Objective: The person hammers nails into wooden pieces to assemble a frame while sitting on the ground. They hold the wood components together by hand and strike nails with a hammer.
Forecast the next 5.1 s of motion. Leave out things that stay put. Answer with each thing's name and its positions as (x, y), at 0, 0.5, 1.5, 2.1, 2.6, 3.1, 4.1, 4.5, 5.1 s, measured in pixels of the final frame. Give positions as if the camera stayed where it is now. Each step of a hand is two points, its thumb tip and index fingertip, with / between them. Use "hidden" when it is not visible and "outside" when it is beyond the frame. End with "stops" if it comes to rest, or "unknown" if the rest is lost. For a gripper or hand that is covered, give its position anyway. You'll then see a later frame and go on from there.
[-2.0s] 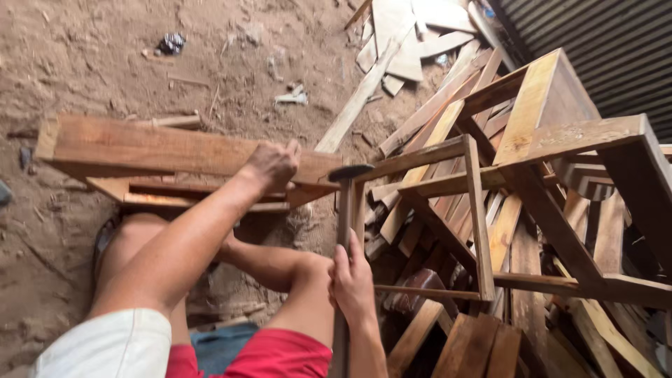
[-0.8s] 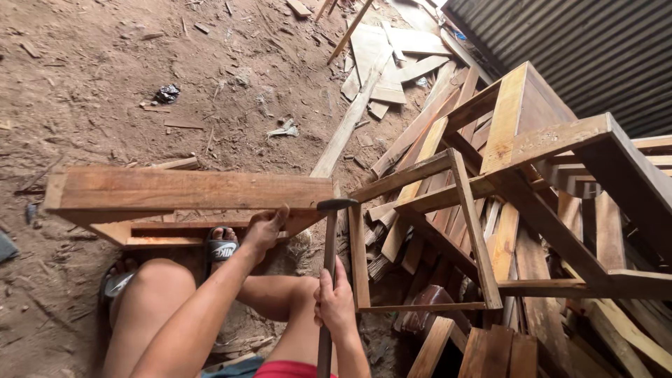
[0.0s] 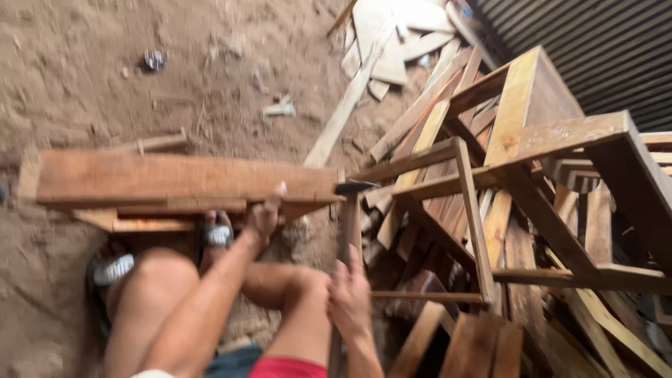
hammer with wooden handle: (351, 233) (370, 228) (323, 245) (334, 240) (317, 235) (306, 233) (302, 232) (298, 232) (318, 239)
wide-plank wooden frame with corner braces: (184, 191) (180, 191) (186, 205) (194, 196) (186, 198) stops
left hand: (283, 184)/(288, 194) (281, 184)/(284, 191) (277, 196)/(280, 211) (283, 186)/(284, 205) (264, 254)/(268, 252) (268, 246)/(270, 246) (256, 164)/(255, 166) (252, 185)/(250, 189) (293, 184)/(297, 186)
right hand: (344, 270)/(350, 256) (347, 271)/(361, 249) (322, 270)/(330, 252) (330, 259)/(338, 238) (311, 257)/(322, 238) (299, 261)/(310, 242) (295, 257)/(302, 240) (292, 258)/(299, 243) (312, 262)/(311, 249)

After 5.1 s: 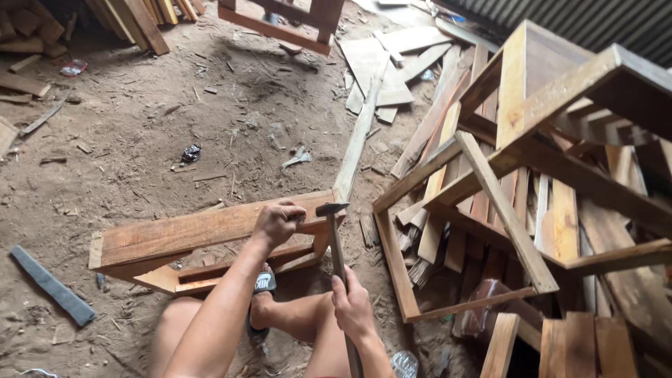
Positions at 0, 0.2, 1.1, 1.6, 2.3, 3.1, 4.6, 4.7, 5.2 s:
hammer with wooden handle: (336, 254) (339, 248) (370, 208) (381, 209) (414, 193) (336, 255) stops
wide-plank wooden frame with corner braces: (215, 244) (215, 244) (213, 242) (211, 241) (216, 241) (223, 243) (246, 234) stops
left hand: (304, 212)/(308, 213) (306, 214)/(309, 211) (267, 182)/(264, 190) (255, 182)/(260, 188) (259, 184)/(265, 190) (263, 186)/(270, 196) (218, 262)/(214, 266) (187, 249)/(189, 249) (148, 241)/(153, 249)
right hand: (334, 276)/(334, 265) (339, 278)/(340, 263) (362, 253)/(362, 245) (363, 251)/(364, 259) (393, 251)/(389, 245) (333, 273)/(337, 275) (333, 270)/(336, 278) stops

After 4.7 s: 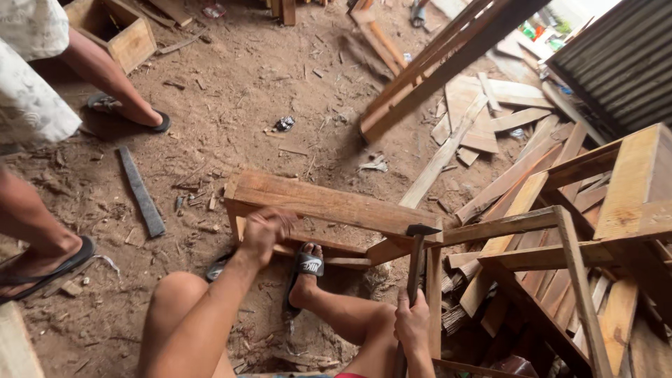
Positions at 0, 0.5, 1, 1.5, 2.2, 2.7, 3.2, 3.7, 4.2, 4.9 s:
hammer with wooden handle: (415, 273) (414, 271) (415, 272) (354, 245) (333, 241) (333, 252) (340, 237) (362, 238) (366, 247) (325, 242)
wide-plank wooden frame with corner braces: (331, 220) (331, 220) (331, 220) (331, 220) (331, 220) (325, 217) (325, 208) (322, 212) (327, 211) (322, 221)
left hand: (291, 214)/(292, 214) (260, 193)/(261, 201) (291, 198)/(288, 192) (292, 200)/(292, 196) (275, 199)/(275, 212) (287, 200)/(292, 207) (293, 192)/(301, 199) (317, 193)/(310, 201) (318, 191)/(318, 193) (316, 196)/(311, 201)
right hand: (403, 287)/(401, 296) (402, 286)/(400, 297) (405, 287)/(402, 298) (346, 291)/(354, 262) (327, 271)/(332, 245) (326, 280)/(332, 262) (333, 273)/(342, 246) (354, 261)/(360, 246) (356, 276)/(364, 256) (352, 282)/(353, 258)

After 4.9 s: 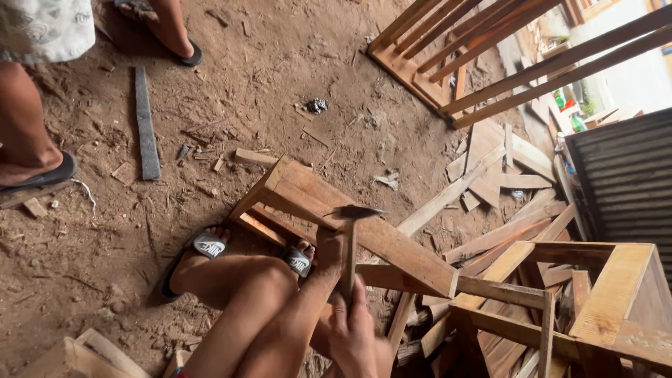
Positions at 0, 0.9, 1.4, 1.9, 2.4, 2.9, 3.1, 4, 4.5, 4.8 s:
hammer with wooden handle: (348, 262) (390, 268) (382, 260) (435, 292) (390, 247) (367, 249) (374, 242) (403, 254) (342, 257) (361, 265)
wide-plank wooden frame with corner braces: (341, 231) (344, 232) (348, 234) (348, 236) (353, 232) (347, 235) (356, 235) (352, 230) (360, 234) (360, 234)
left hand: (358, 216)/(350, 218) (357, 217)/(351, 224) (355, 217)/(351, 215) (360, 214)/(350, 214) (351, 196)/(343, 187) (352, 211)/(345, 202) (350, 209)/(345, 201) (358, 219)/(359, 213) (338, 279)/(342, 278) (307, 273)/(314, 272)
right hand: (364, 314)/(370, 288) (355, 299)/(371, 275) (365, 306)/(375, 284) (379, 306)/(389, 286) (368, 289)/(374, 272) (350, 289)/(355, 280) (361, 291)/(361, 280) (379, 296)/(377, 294) (336, 277)/(337, 280) (349, 274)/(343, 282)

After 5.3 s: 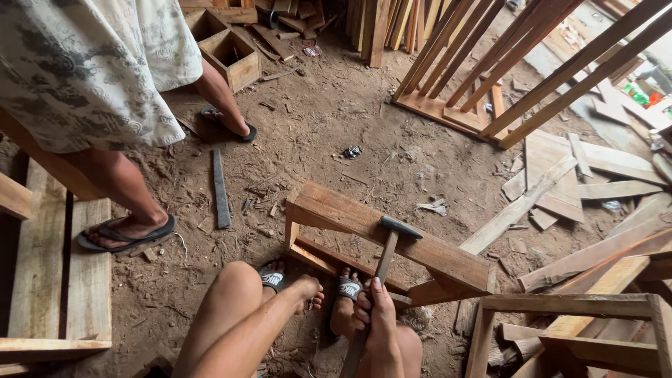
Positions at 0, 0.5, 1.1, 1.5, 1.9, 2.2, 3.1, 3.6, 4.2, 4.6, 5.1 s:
hammer with wooden handle: (383, 268) (382, 266) (383, 273) (385, 276) (387, 279) (389, 276) (361, 240) (365, 245) (403, 223) (364, 253) (415, 302)
wide-plank wooden frame with corner braces: (386, 246) (386, 246) (386, 246) (386, 246) (386, 246) (386, 246) (388, 240) (381, 242) (366, 235) (374, 239) (378, 247)
left hand: (323, 282)/(327, 288) (330, 280)/(335, 283) (307, 210)/(309, 210) (309, 200)/(307, 197) (305, 203)/(304, 207) (321, 206)/(321, 202) (309, 198)/(322, 200) (304, 190)/(305, 195) (305, 181)/(304, 194) (305, 181)/(302, 192) (310, 232)/(296, 221)
right hand: (376, 278)/(368, 287) (376, 280)/(370, 290) (376, 284)/(367, 291) (379, 289)/(369, 295) (381, 290)/(372, 295) (379, 288)/(373, 297) (351, 273)/(352, 271) (349, 275)/(349, 277) (363, 252)/(359, 253) (345, 269)/(343, 272) (399, 320)/(392, 322)

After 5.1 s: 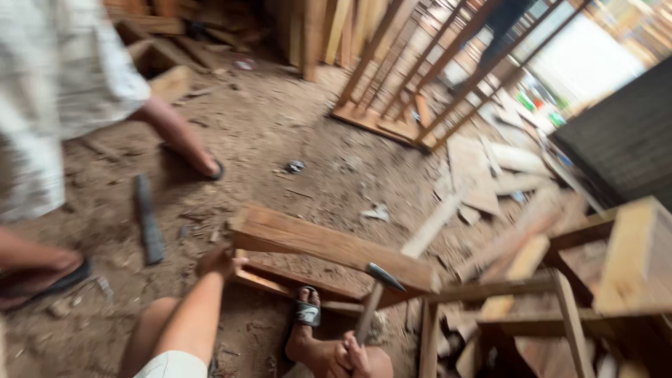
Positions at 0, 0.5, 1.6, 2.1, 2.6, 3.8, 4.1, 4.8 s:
hammer with wooden handle: (368, 313) (399, 355) (372, 310) (372, 312) (376, 324) (388, 338) (392, 339) (376, 333)
wide-plank wooden frame with corner braces: (328, 262) (365, 239) (322, 271) stops
left hand: (256, 255)/(240, 245) (293, 218)/(280, 224) (279, 277)/(278, 267) (259, 251)/(214, 230) (254, 244)/(226, 228) (325, 264)/(326, 262) (306, 319)/(297, 325) (294, 367)/(299, 362)
right hand: (354, 333)/(347, 337) (401, 362)/(396, 360) (355, 317)/(354, 322) (355, 318)/(351, 325) (361, 327)/(358, 334) (383, 330)/(381, 337) (387, 331)/(384, 336) (371, 334)/(369, 330)

